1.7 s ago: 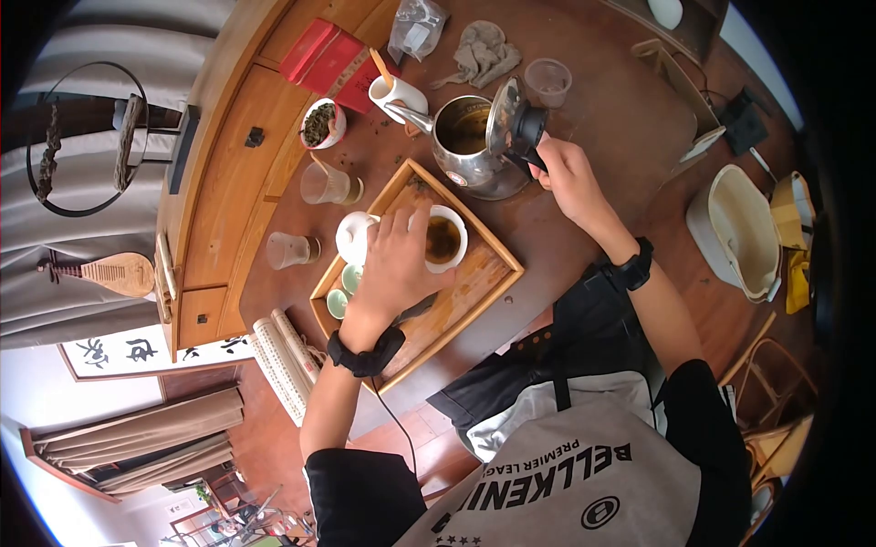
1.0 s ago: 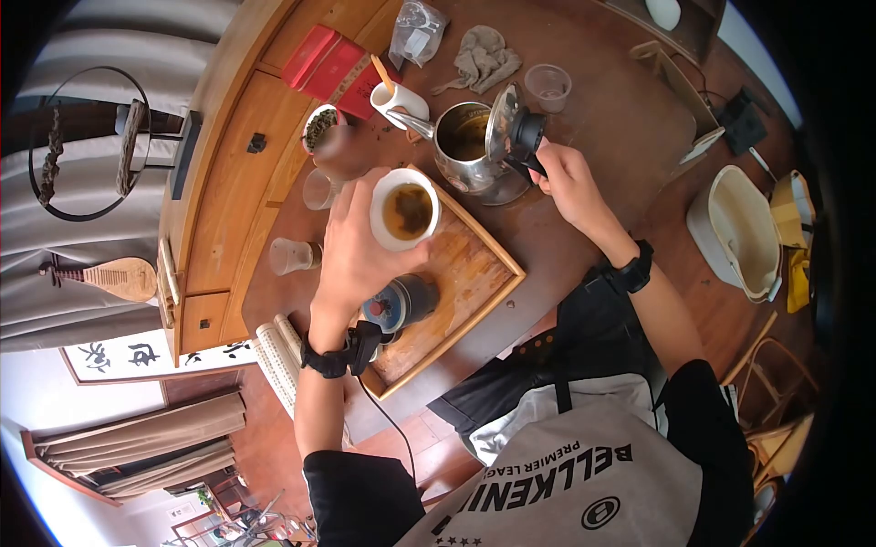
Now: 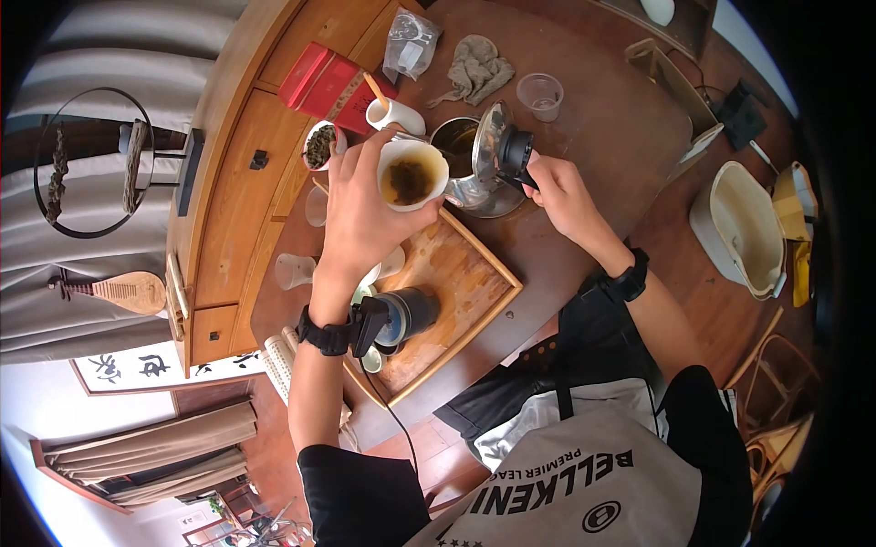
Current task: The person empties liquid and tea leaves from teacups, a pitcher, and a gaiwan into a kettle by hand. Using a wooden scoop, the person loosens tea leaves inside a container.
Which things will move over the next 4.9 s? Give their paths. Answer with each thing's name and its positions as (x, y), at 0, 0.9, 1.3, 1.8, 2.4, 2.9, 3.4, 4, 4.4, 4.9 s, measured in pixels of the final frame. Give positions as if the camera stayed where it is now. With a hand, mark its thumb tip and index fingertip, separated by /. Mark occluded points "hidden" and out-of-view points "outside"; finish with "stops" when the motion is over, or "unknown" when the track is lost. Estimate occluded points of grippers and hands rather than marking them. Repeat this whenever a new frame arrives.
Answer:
white gaiwan bowl: (412, 175) (417, 169) (417, 168) (421, 166) (422, 165) (424, 164) (427, 164) stops
left hand: (428, 199)/(398, 138) (432, 194)/(399, 130) (438, 193)/(399, 127) (441, 191)/(403, 123) (443, 189)/(411, 119) (445, 190)/(417, 120) (447, 184)/(420, 117) (449, 187)/(425, 116) stops

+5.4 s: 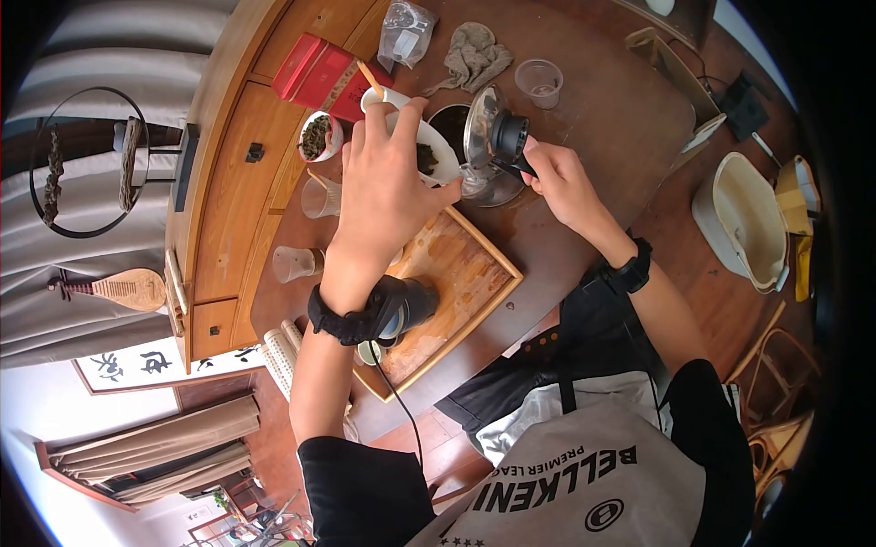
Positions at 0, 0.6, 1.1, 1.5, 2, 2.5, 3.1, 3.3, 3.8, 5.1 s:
white gaiwan bowl: (427, 155) (424, 156) (409, 181) (415, 213) (430, 239) (424, 250) stops
left hand: (445, 176)/(424, 105) (442, 177)/(418, 112) (427, 210)/(397, 147) (424, 243)/(409, 179) (433, 267)/(431, 203) (421, 271)/(400, 211) (302, 311)/(297, 298) (295, 305)/(289, 288) (300, 316)/(290, 297) (334, 361)/(324, 347)
right hand: (524, 139)/(530, 181) (523, 139)/(529, 180) (525, 139)/(531, 180) (525, 140)/(531, 180) (525, 140)/(531, 179) (527, 138)/(530, 180) (537, 127)/(531, 166) (540, 125)/(534, 164) (541, 127)/(537, 161) (590, 187)/(576, 199)

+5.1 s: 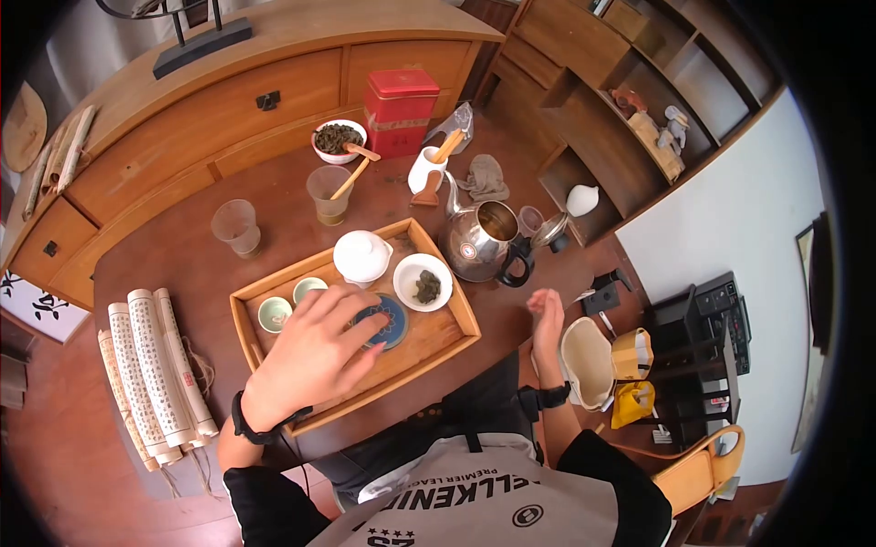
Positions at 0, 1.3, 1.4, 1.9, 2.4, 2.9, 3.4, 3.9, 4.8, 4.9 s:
white gaiwan lid: (360, 254) (358, 255) (358, 256) (364, 248) (418, 251) (423, 283) stops
left hand: (373, 343)/(379, 321) (390, 346)/(382, 300) (389, 346)/(381, 300) (390, 341)/(381, 294) (387, 342)/(378, 295) (386, 346)/(373, 301) (386, 344)/(376, 296) (385, 349)/(374, 296) (370, 360)/(363, 297) (369, 358)/(361, 296)
right hand: (553, 290)/(535, 296) (373, 255)/(363, 232) (374, 254)/(363, 234) (382, 243)/(377, 224) (431, 250)/(429, 232) (434, 283)/(432, 269) (431, 283)/(428, 267) (415, 338)/(407, 297) (378, 352)/(378, 296) (376, 351)/(377, 296)

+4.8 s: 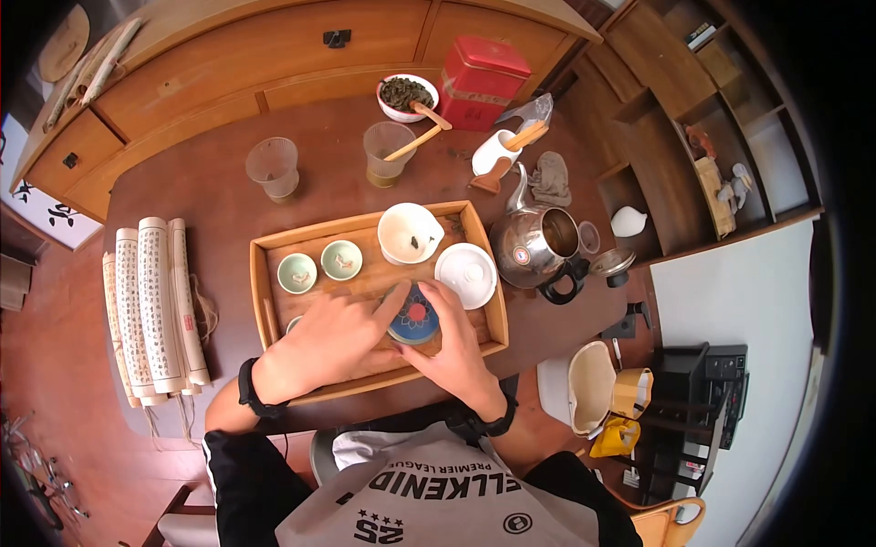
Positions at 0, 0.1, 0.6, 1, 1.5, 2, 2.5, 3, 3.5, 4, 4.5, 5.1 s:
blue teapot with flower-patterned lid: (412, 313) (412, 313) (412, 312) (413, 314) (541, 300) (669, 207) (637, 213) (619, 211) (618, 208) (611, 209) stops
left hand: (394, 355)/(404, 285) (394, 352)/(402, 283) (402, 354)/(393, 325) (404, 363)/(385, 355) (407, 376)/(372, 375) (409, 376)/(381, 374) (404, 375)/(379, 374) (404, 374)/(378, 375) (408, 377)/(377, 380) stops
right hand: (403, 344)/(420, 286) (400, 342)/(419, 286) (394, 342)/(415, 287) (397, 342)/(418, 288) (515, 336)/(558, 259) (659, 228)/(682, 172) (628, 237)/(638, 183) (619, 240)/(613, 187) (627, 239)/(608, 188) (623, 241)/(599, 190) stops

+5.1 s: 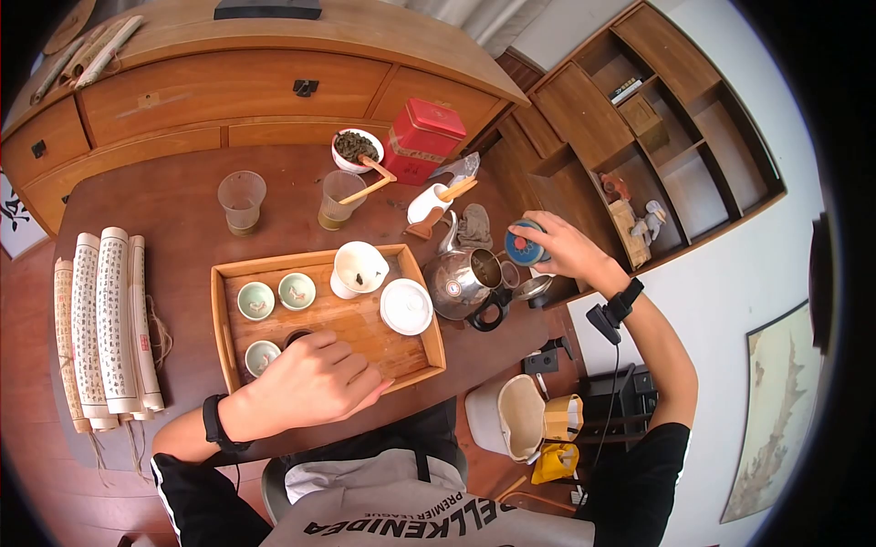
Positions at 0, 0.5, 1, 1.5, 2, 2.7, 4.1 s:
blue teapot with flower-patterned lid: (526, 243) (515, 245) (507, 248) stops
right hand: (540, 266)/(515, 231) (531, 268)/(504, 233) (524, 270)/(496, 238) (521, 274)/(493, 243) (522, 272)/(494, 249) (525, 261)/(499, 249) (523, 260)/(502, 252)

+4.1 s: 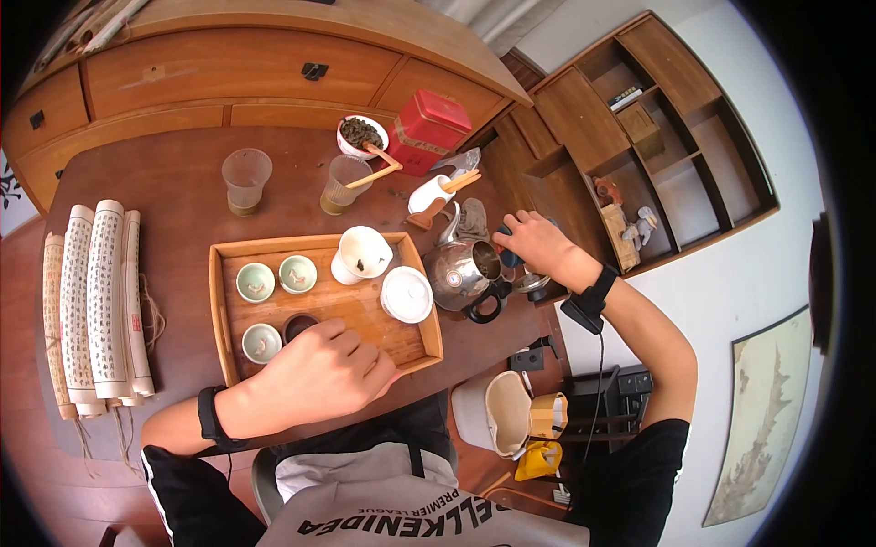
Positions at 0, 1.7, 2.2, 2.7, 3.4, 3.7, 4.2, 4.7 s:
left hand: (387, 377)/(359, 373) (378, 370)/(353, 370) (376, 368)/(352, 368) (376, 369)/(354, 368) (376, 367)/(354, 366) (373, 366)/(353, 364) (366, 364)/(357, 360) (343, 328)/(333, 322)

